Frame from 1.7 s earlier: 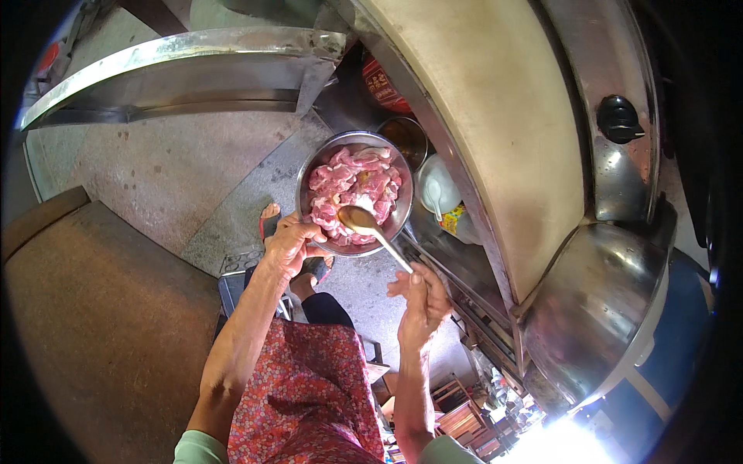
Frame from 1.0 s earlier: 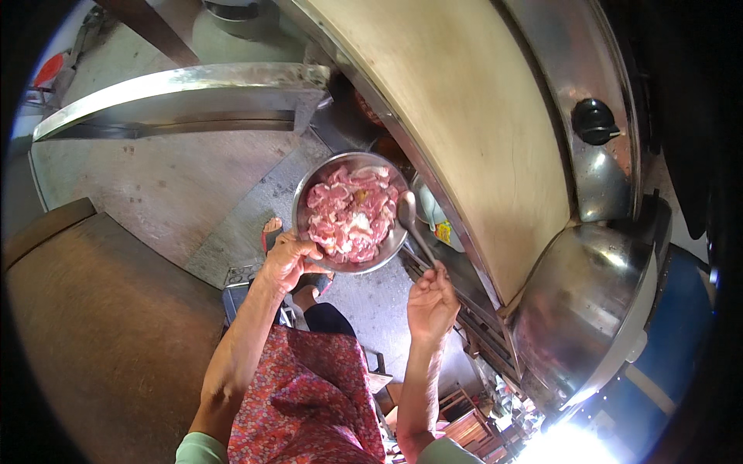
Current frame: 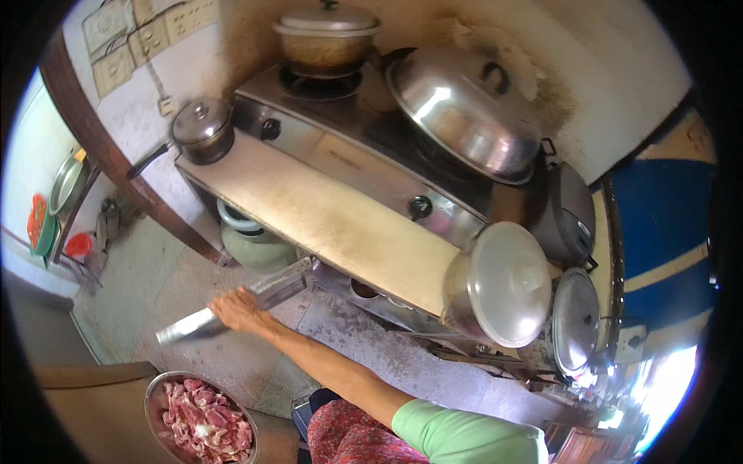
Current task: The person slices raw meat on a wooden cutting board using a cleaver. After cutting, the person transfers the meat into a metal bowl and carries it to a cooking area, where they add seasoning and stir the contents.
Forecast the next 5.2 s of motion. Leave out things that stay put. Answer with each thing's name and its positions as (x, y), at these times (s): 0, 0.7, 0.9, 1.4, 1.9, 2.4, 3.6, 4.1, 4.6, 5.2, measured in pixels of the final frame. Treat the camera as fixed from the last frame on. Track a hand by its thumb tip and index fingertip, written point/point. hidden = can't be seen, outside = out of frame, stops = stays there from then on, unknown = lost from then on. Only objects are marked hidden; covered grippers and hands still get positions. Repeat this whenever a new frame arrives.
metal bowl of sliced raw meat: (202, 422) (282, 402) (303, 389) (332, 321) (301, 318) (335, 350) (333, 301) (332, 317) (319, 315) (319, 316)
stainless steel cabinet door: (238, 304) (369, 297) (373, 299) hidden hidden hidden hidden hidden hidden hidden
round metal pot lid with black knob: (576, 320) (576, 320) (576, 320) (566, 320) (602, 254) (566, 209) (579, 214) stops
left hand: outside outside/(271, 443) (296, 448)/(286, 417) (305, 388)/(306, 338) (290, 379)/(282, 354) (343, 421)/(331, 400) (305, 370)/(307, 339) (313, 386)/(311, 360) (305, 385)/(298, 350) (301, 382)/(296, 350)
right hand: (212, 308)/(223, 310) (385, 327)/(385, 320) (391, 349)/(394, 335) (564, 318)/(568, 310) (605, 246)/(608, 244) (567, 197)/(570, 196) (561, 354)/(554, 356) (548, 351)/(546, 349) (543, 350)/(544, 351) (549, 356)/(544, 355)

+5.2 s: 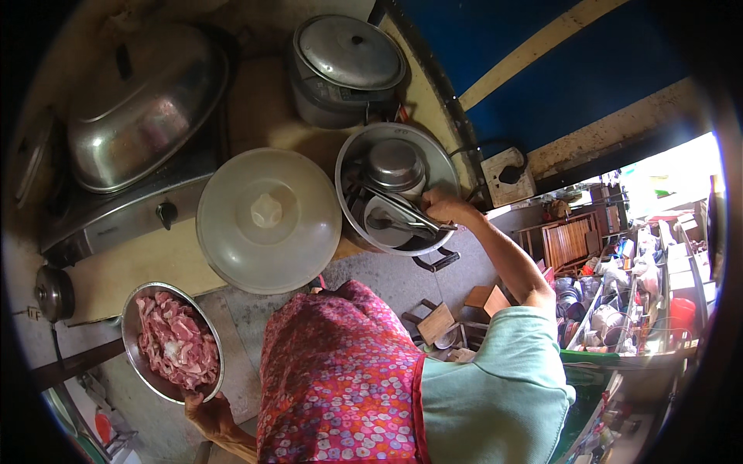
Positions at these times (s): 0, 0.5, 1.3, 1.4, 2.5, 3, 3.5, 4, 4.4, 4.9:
metal bowl of sliced raw meat: (173, 343) (173, 343) (174, 332) (174, 331) (188, 360) (183, 351) (175, 330) (185, 330) (189, 335) (190, 323)
round metal pot lid with black knob: (349, 52) (349, 52) (349, 52) (349, 52) (349, 58) (359, 85) (395, 187) (348, 167) stops
pair of metal chopsticks: hidden (414, 207) (483, 172) (472, 178) (348, 25) (371, 29) (404, 135) (349, 146) (270, 201) (259, 278)
left hand: (199, 398)/(185, 376) (197, 396)/(183, 375) (192, 385)/(182, 365) (192, 385)/(182, 365) (228, 401)/(210, 389) (218, 397)/(208, 392) (194, 389)/(179, 358) (198, 391)/(188, 352) (202, 391)/(196, 367) (205, 379)/(202, 370)
right hand: (427, 212)/(422, 213) (434, 209)/(418, 182) (509, 226)/(501, 214) (464, 238)/(459, 236) (351, 40)/(364, 39) (369, 64)/(379, 70) (409, 173)/(420, 173) (378, 177)/(370, 181) (305, 229)/(296, 232) (306, 314)/(291, 326)

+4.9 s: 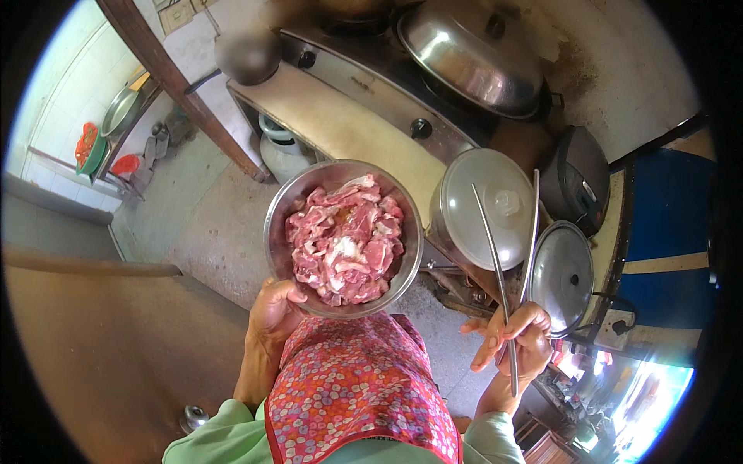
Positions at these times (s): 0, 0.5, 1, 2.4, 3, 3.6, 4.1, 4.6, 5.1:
metal bowl of sliced raw meat: (344, 239) (337, 253) (344, 252) (347, 253) (438, 328) (515, 434) (553, 445) (583, 424) (602, 405)
pair of metal chopsticks: (513, 278) (502, 247) (492, 240) (396, 303) (465, 414) outside outside (591, 454) (617, 435)
left hand: (296, 292)/(306, 283) (293, 307)/(308, 293) (299, 297)/(314, 288) (301, 297)/(317, 290) (382, 332)/(391, 327) (495, 419)/(499, 419) (552, 426)/(553, 428) (580, 410)/(580, 413) (595, 403)/(593, 403)
right hand: (517, 334)/(509, 335) (548, 331)/(493, 297) (531, 295)/(495, 285) (396, 312)/(394, 295) (457, 406)/(470, 393) outside outside (591, 453)/(593, 452) (617, 433)/(619, 430)

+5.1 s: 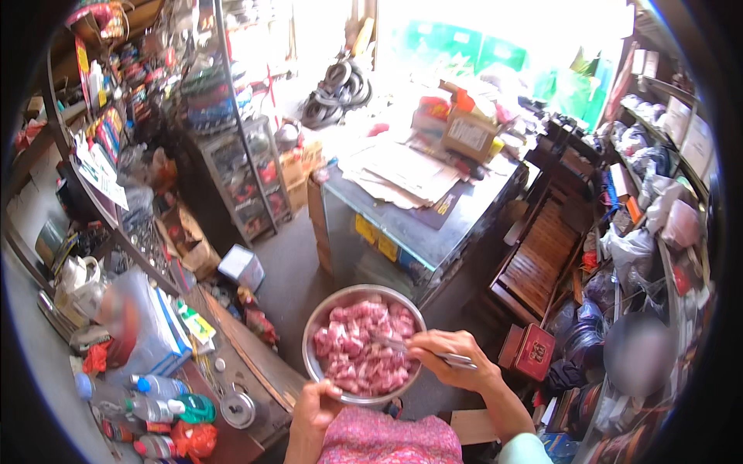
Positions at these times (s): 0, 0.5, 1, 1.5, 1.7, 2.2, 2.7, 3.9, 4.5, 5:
metal bowl of sliced raw meat: (365, 345) (317, 268) (264, 208) (274, 162) (284, 149) (288, 130) (314, 113) (364, 84) (381, 77) (385, 78)
pair of metal chopsticks: (425, 351) (341, 259) (280, 158) (300, 114) (299, 111) (301, 97) (323, 84) (377, 66) (392, 62) (396, 60)
left hand: (332, 394)/(346, 376) (299, 313)/(303, 304) (249, 236)/(251, 229) (252, 177)/(253, 176) (256, 160)/(262, 160) (259, 141)/(266, 135) (290, 120)/(295, 117) (345, 86)/(350, 83) (368, 77)/(370, 77) (373, 78)/(376, 79)
right hand: (415, 359)/(411, 350) (341, 266)/(327, 254) (281, 162)/(274, 158) (292, 114)/(291, 115) (299, 106)/(297, 112) (298, 96)/(297, 98) (321, 83)/(321, 84) (378, 64)/(378, 67) (390, 61)/(389, 63) (395, 59)/(394, 61)

